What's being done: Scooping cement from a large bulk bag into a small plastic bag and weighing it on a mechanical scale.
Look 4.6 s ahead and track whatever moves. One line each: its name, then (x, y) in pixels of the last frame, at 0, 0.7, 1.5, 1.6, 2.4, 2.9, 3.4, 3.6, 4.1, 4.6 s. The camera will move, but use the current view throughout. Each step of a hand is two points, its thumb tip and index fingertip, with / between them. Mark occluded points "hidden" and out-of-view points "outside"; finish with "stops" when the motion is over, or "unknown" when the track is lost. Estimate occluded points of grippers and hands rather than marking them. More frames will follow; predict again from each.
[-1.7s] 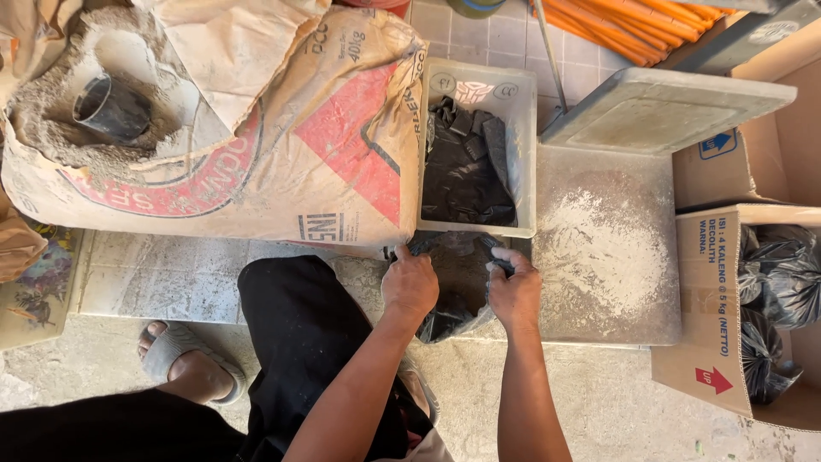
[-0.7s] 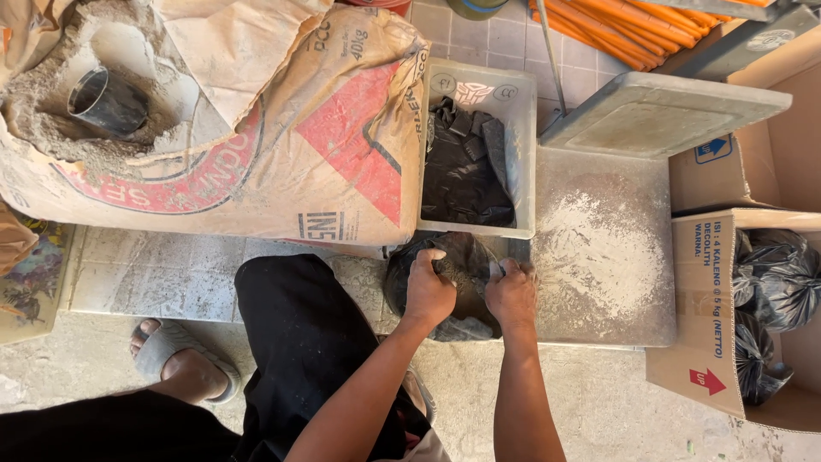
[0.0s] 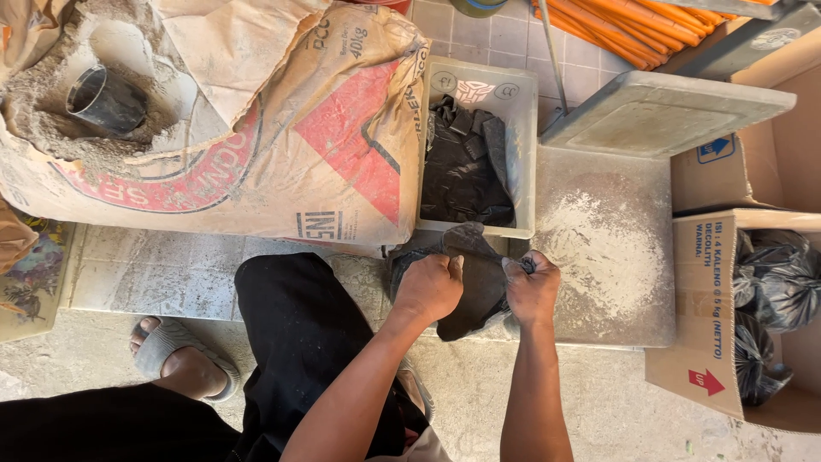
small black plastic bag: (464, 282) (460, 280) (455, 282) (456, 284) (458, 281) (459, 282) (402, 260) stops
left hand: (459, 264)/(452, 282) (436, 259)/(435, 232) (437, 286)/(456, 246) (434, 287)/(454, 245) (456, 275)/(462, 266) (457, 273)/(464, 256) (387, 211)/(386, 184) (300, 174)/(290, 145) (121, 128)/(99, 108) (124, 133)/(88, 102)
right hand: (505, 263)/(513, 272) (494, 276)/(514, 261) (458, 307)/(459, 286) (462, 292)/(474, 260) (467, 284)/(470, 262) (469, 272)/(474, 257) (395, 196)/(396, 190) (308, 160)/(309, 151) (148, 100)/(170, 98) (136, 98)/(153, 92)

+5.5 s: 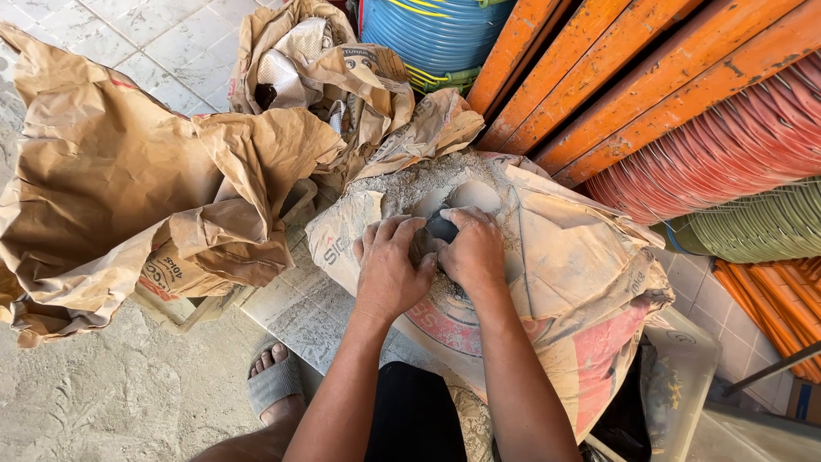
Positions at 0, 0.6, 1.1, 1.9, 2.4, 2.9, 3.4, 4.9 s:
dark round scoop cup: (443, 228) (462, 234) (489, 259) outside outside outside outside outside
left hand: (432, 261)/(424, 224) (457, 277)/(446, 217) (478, 298)/(472, 235) outside outside outside/(564, 456) outside outside/(627, 454)
right hand: (437, 243)/(442, 215) (475, 233)/(480, 225) (498, 257)/(500, 247) outside outside outside outside outside

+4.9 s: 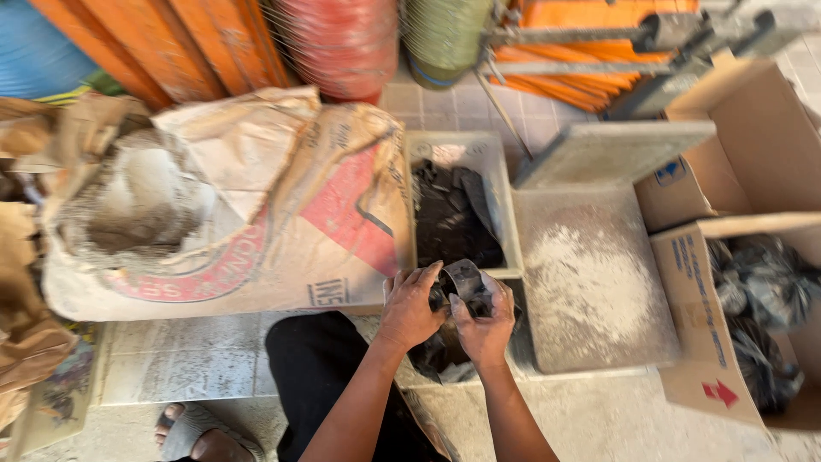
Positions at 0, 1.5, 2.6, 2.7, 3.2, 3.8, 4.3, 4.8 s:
dark round scoop cup: (462, 285) (179, 191) (141, 230) (139, 229) (118, 231) (190, 190) (195, 215) (198, 216)
left hand: (449, 305)/(438, 260) (138, 235)/(101, 205) (119, 259)/(100, 228) (122, 261)/(105, 228) (110, 268)/(80, 233) (147, 254)/(125, 219) (138, 252)/(122, 219) (137, 249)/(116, 214)
right hand: (453, 297)/(480, 277) (178, 209)/(187, 168) (151, 257)/(150, 210) (146, 257)/(148, 211) (129, 257)/(124, 211) (206, 209)/(185, 173) (177, 226)/(198, 204) (184, 216)/(195, 208)

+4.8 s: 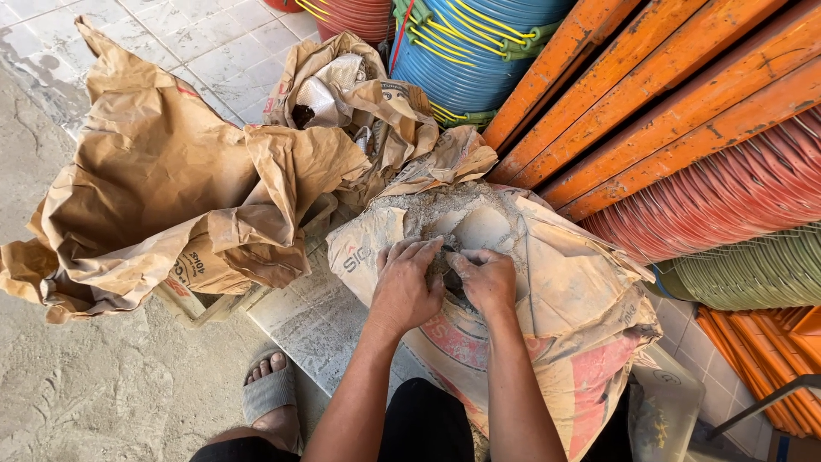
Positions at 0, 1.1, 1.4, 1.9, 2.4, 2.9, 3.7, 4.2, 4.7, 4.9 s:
dark round scoop cup: (454, 264) (463, 251) (472, 259) (562, 337) outside outside outside outside outside outside
left hand: (437, 282)/(441, 242) (464, 282)/(449, 228) (469, 293)/(454, 235) (563, 379)/(564, 310) outside/(629, 460) outside outside outside outside outside
right hand: (448, 258)/(454, 254) (478, 253)/(477, 250) (488, 264)/(489, 252) (582, 346)/(586, 332) outside outside outside outside outside outside

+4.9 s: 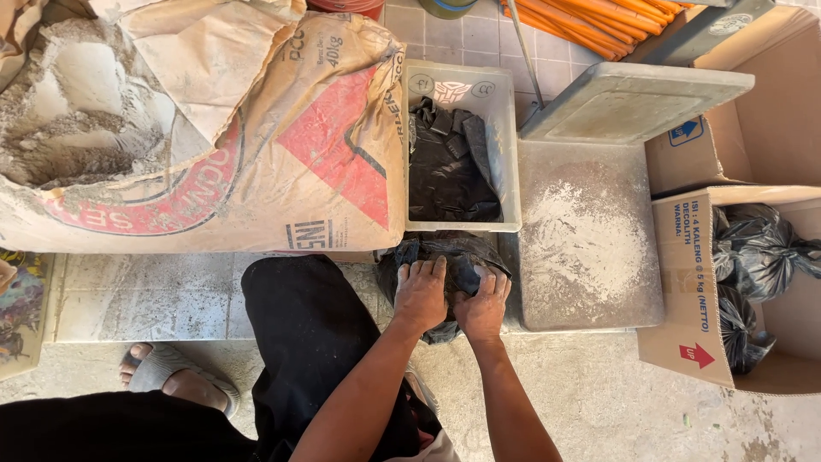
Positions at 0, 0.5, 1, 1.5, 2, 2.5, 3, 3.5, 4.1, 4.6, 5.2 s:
dark round scoop cup: (462, 275) (465, 277) (470, 273) (399, 200) (152, 138) (91, 143) stops
left hand: (443, 298)/(442, 257) (448, 302)/(447, 261) (457, 299)/(450, 255) (401, 239)/(371, 182) (172, 171)/(98, 123) (100, 152)/(35, 122) (193, 153)/(167, 133) (396, 197)/(386, 175) (446, 273)/(434, 252) (421, 276)/(418, 260) (425, 266)/(408, 239)
right hand: (467, 297)/(474, 268) (464, 298)/(477, 274) (460, 284)/(487, 268) (411, 211)/(425, 195) (179, 143)/(187, 129) (117, 123)/(131, 106) (210, 125)/(216, 114) (420, 173)/(422, 168) (477, 273)/(485, 262) (471, 296)/(474, 296) (476, 267)/(477, 284)

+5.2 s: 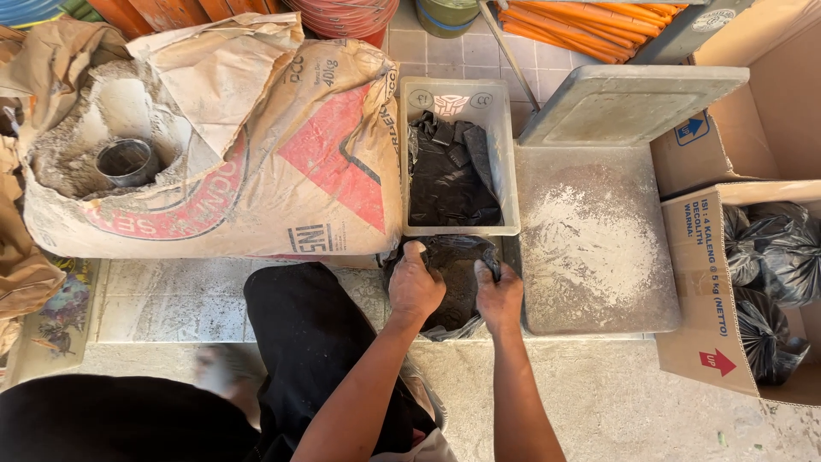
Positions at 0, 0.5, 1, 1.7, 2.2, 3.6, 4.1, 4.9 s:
small black plastic bag: (449, 285) (445, 283) (447, 287) (456, 277) (450, 284) (452, 274) (463, 267) (464, 285)
left hand: (427, 270)/(411, 244) (439, 273)/(436, 266) (448, 248)/(451, 244) (465, 232)/(462, 237) (465, 244)/(461, 228) (474, 258)/(470, 248) (469, 251)/(463, 245) (458, 261)/(455, 253)
right hand: (476, 268)/(478, 285) (480, 265)/(481, 278) (471, 265)/(480, 273) (481, 250)/(489, 258) (478, 258)/(487, 265) (483, 262)/(489, 267) (484, 252)/(492, 260) (479, 262)/(493, 268)

